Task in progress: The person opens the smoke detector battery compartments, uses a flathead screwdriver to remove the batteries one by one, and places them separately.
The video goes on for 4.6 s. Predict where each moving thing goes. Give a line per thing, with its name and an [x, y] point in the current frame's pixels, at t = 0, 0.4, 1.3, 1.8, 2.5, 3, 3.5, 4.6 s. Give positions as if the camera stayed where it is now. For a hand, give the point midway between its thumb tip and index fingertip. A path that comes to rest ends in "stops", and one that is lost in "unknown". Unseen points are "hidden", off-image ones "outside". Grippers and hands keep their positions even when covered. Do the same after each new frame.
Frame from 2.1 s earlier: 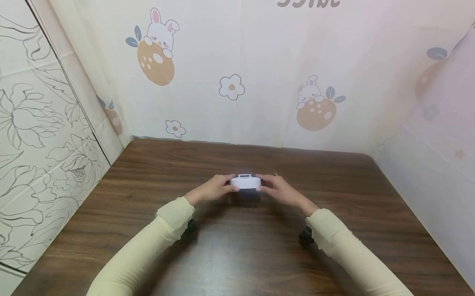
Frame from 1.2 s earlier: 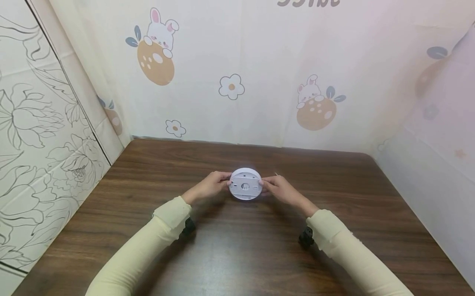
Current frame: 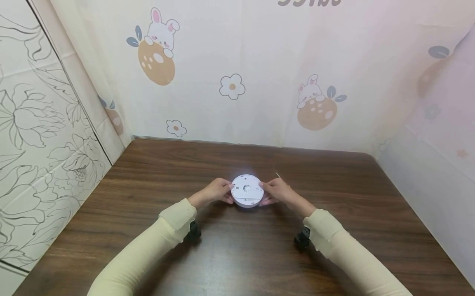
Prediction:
right hand: [266, 190] [267, 192] [267, 187] [263, 190] [264, 190] [265, 189] [264, 189] [253, 187]

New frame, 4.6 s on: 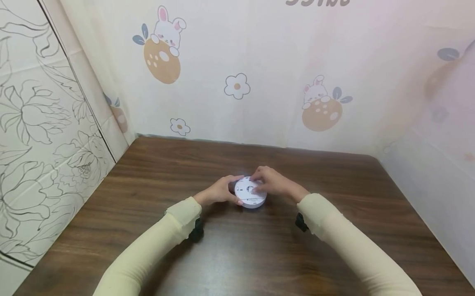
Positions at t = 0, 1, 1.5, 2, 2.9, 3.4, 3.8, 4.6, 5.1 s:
white oblong cover plate: [250, 189] [251, 189] [252, 188] [253, 186] [256, 175] [258, 169] [262, 167] stops
right hand: [257, 187] [258, 188] [260, 182] [262, 179] [267, 171] [271, 165] [275, 162] stops

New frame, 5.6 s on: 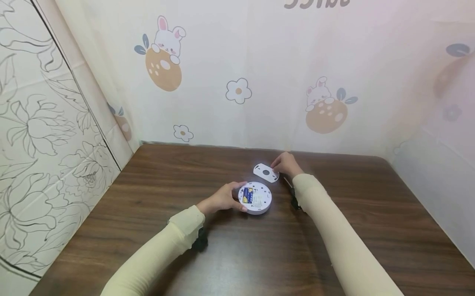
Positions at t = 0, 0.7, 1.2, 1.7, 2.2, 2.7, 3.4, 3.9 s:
yellow-handled screwdriver: [291, 187] [291, 187] [291, 187] [296, 198] [296, 195] [290, 201] [286, 200] [263, 179]
left hand: [254, 197] [254, 197] [254, 198] [253, 198] [248, 204] [244, 190] [252, 192] [249, 187]
right hand: [280, 170] [284, 169] [298, 182] [307, 200] [306, 196] [299, 200] [293, 201] [284, 192]

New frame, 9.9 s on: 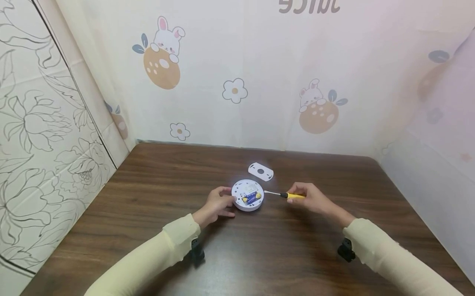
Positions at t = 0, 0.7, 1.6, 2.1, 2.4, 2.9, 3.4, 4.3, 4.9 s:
yellow-handled screwdriver: [290, 196] [291, 196] [282, 189] [274, 184] [271, 182] [265, 182] [266, 181] [278, 186] [281, 188]
right hand: [296, 200] [297, 201] [288, 193] [283, 186] [281, 182] [269, 176] [275, 179] [285, 188] [287, 191]

